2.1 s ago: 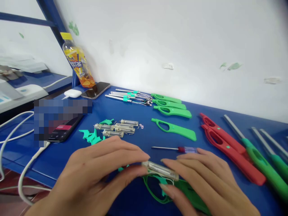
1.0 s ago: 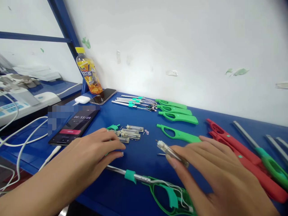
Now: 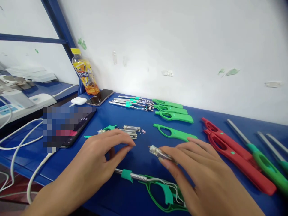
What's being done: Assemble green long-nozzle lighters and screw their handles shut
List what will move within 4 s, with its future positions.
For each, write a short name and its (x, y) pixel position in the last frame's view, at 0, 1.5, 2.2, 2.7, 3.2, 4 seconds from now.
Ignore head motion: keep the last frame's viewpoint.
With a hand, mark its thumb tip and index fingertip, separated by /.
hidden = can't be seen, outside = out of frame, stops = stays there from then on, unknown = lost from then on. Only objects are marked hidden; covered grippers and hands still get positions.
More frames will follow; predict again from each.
clear lighter fuel tank: (162, 154) (157, 161) (153, 162) (179, 156) (206, 175) (199, 180)
small pale pink valve lever: hidden (143, 158) (143, 162) (168, 147) (197, 164) (188, 174)
metal nozzle with wires and gas tube: (128, 175) (128, 175) (128, 175) (128, 175) (109, 168) (111, 168)
left hand: (129, 146)/(136, 145) (140, 153)/(147, 156) (141, 155)/(114, 171) (147, 161)/(142, 171) (153, 174)/(165, 179) (150, 176)/(161, 188)
right hand: (171, 158)/(160, 157) (165, 163)/(156, 162) (167, 161)/(152, 158) (182, 160)/(167, 155) (185, 172)/(188, 172) (185, 173)/(182, 178)

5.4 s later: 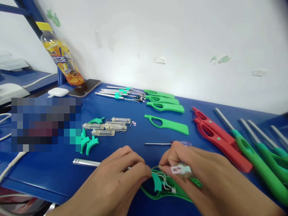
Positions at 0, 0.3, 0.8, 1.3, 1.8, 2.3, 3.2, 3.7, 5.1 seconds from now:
clear lighter fuel tank: (185, 171) (186, 171) (179, 172) (177, 166) (175, 165) (176, 169) (182, 154) (175, 162) (175, 169)
small pale pink valve lever: (176, 170) (176, 171) (167, 172) (166, 167) (164, 166) (164, 170) (169, 148) (158, 164) (155, 167)
metal nozzle with wires and gas tube: (96, 164) (96, 164) (96, 164) (99, 163) (100, 161) (98, 162) (90, 161) (88, 162) (92, 162)
left hand: (140, 171)/(149, 182) (146, 170)/(152, 178) (138, 170)/(147, 181) (135, 172)/(146, 183) (135, 170)/(147, 181) (136, 170)/(147, 181) (141, 161)/(155, 163) (140, 162)/(155, 163) (141, 165)/(154, 167)
right hand: (176, 158)/(173, 174) (175, 163)/(172, 178) (174, 156)/(162, 170) (180, 155)/(160, 161) (177, 152)/(161, 163) (177, 155)/(161, 166) (171, 151)/(171, 150) (165, 161)/(162, 162) (161, 171)/(158, 172)

